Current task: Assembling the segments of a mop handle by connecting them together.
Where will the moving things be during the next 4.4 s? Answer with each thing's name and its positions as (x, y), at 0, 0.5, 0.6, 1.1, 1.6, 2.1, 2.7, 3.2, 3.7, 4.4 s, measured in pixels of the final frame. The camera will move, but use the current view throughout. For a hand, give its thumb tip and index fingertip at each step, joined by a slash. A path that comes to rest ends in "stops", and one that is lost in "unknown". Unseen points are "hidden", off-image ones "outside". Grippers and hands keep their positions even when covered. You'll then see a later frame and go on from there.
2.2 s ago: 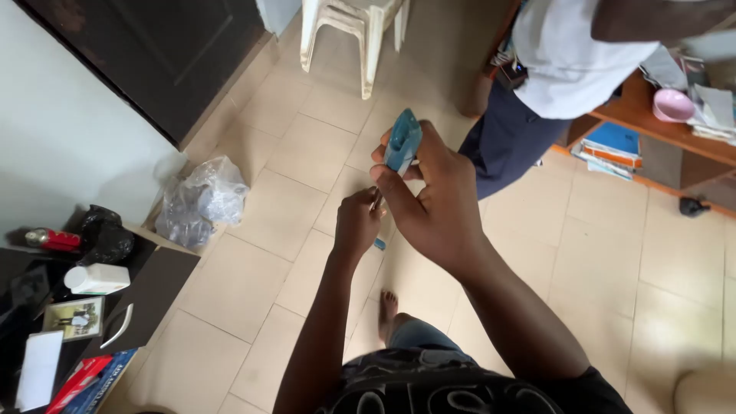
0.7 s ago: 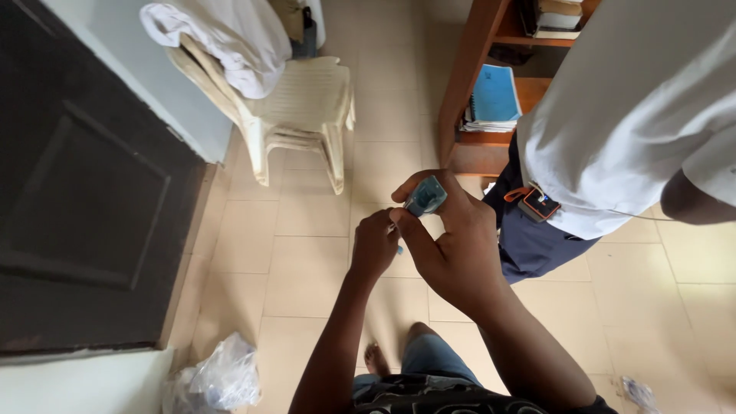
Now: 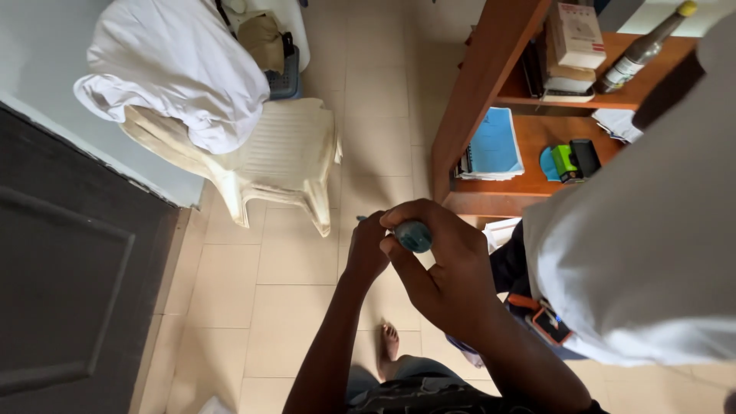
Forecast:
mop with metal pole and teal grip: (389, 232) (346, 190) (342, 176) (338, 126) (347, 66) (353, 21) outside outside outside outside
left hand: (398, 232)/(399, 222) (359, 203)/(362, 190) (361, 190)/(362, 180) (359, 151)/(359, 142) (361, 99)/(363, 90) (363, 60)/(365, 55) outside outside outside outside
right hand: (387, 242)/(393, 218) (331, 183)/(337, 159) (323, 164)/(327, 141) (318, 99)/(322, 77) (336, 18)/outside outside outside outside outside outside

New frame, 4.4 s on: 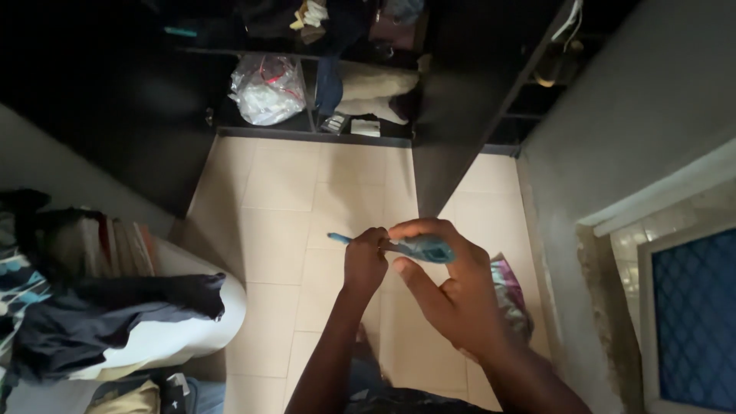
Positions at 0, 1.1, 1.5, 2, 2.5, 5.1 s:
mop with metal pole and teal grip: (386, 245) (362, 138) (350, 138) (356, 146) (358, 149) (318, 99)
dark wardrobe door: (471, 92) (471, 92) (471, 92) (498, 18) (512, 10) hidden
left hand: (383, 244)/(387, 240) (353, 173)/(352, 164) (353, 144)/(349, 134) (355, 152)/(354, 142) (359, 155)/(358, 147) (323, 102)/(316, 97)
right hand: (399, 261)/(402, 234) (399, 87)/(387, 71) outside (493, 0)/outside (450, 15)/outside unknown

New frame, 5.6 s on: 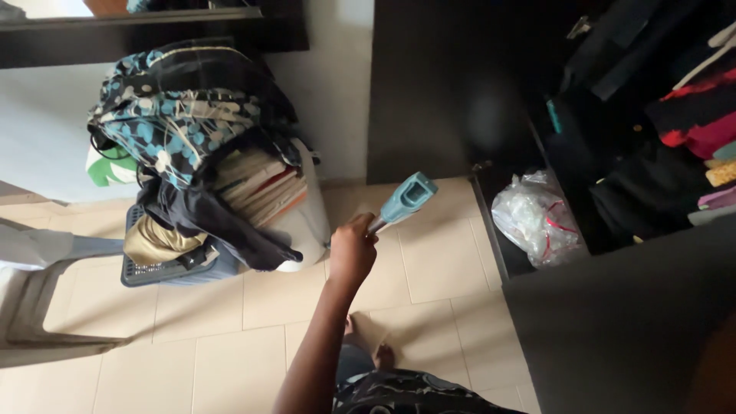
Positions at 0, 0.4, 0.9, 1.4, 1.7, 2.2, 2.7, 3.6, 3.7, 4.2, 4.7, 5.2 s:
mop with metal pole and teal grip: (374, 228) (360, 216) (348, 198) (345, 185) (345, 170) (345, 168) (350, 183) (369, 188) (373, 187) (391, 184) (408, 183) (425, 179)
dark wardrobe door: (443, 80) (443, 80) (443, 80) (458, 52) (455, 40) (451, 40) (469, 66) (555, 94) (557, 97) (579, 104) (606, 88) (606, 88)
left hand: (374, 236)/(375, 220) (360, 228)/(361, 208) (348, 208)/(349, 195) (345, 196)/(344, 186) (346, 183)/(346, 166) (344, 179)/(343, 168) (350, 193)/(347, 186) (368, 201)/(372, 183) (372, 198)/(378, 179) (392, 196)/(395, 184) (407, 196)/(408, 186) (423, 193)/(425, 180)

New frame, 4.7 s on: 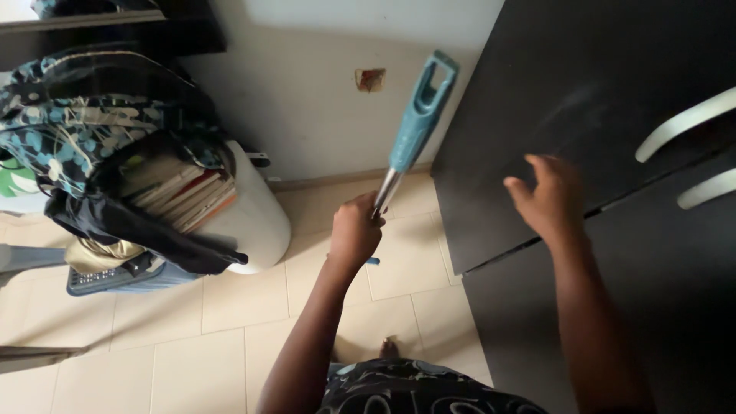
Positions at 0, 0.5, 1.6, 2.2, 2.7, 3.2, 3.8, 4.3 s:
mop with metal pole and teal grip: (379, 206) (399, 199) (393, 183) (388, 184) (394, 175) (385, 175) (390, 165) (381, 169)
left hand: (379, 219)/(380, 209) (397, 213)/(399, 199) (403, 187)/(397, 179) (402, 188)/(395, 191) (388, 201)/(388, 196) (382, 188)/(380, 189) (389, 179)/(385, 179) (372, 188)/(371, 183)
right hand: (513, 182)/(537, 155) (443, 145)/(474, 57) (400, 180)/(403, 161) (400, 177)/(403, 161) (406, 130)/(413, 126) (401, 147)/(404, 138) (408, 131)/(412, 123) (397, 133)/(400, 122)

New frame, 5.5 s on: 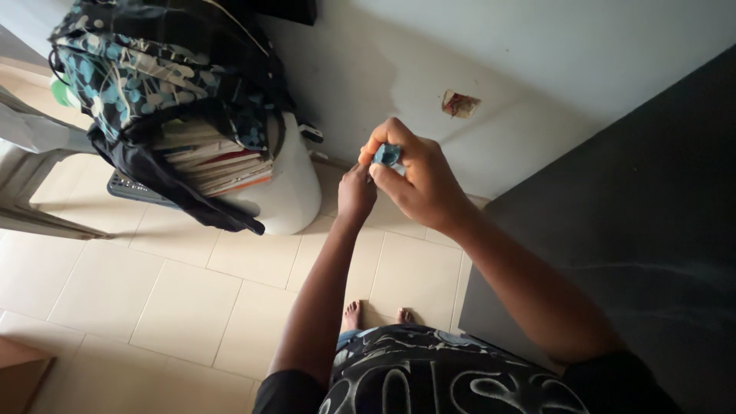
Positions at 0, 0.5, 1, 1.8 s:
mop with metal pole and teal grip: (370, 170) (382, 166) (389, 155) (419, 116)
left hand: (372, 175)/(374, 167) (382, 178)/(382, 165) (393, 168)/(388, 157) (420, 130)/(424, 107)
right hand: (377, 166)/(376, 153) (395, 138)/(394, 131) (412, 109)/(415, 97) (436, 138)/(437, 108)

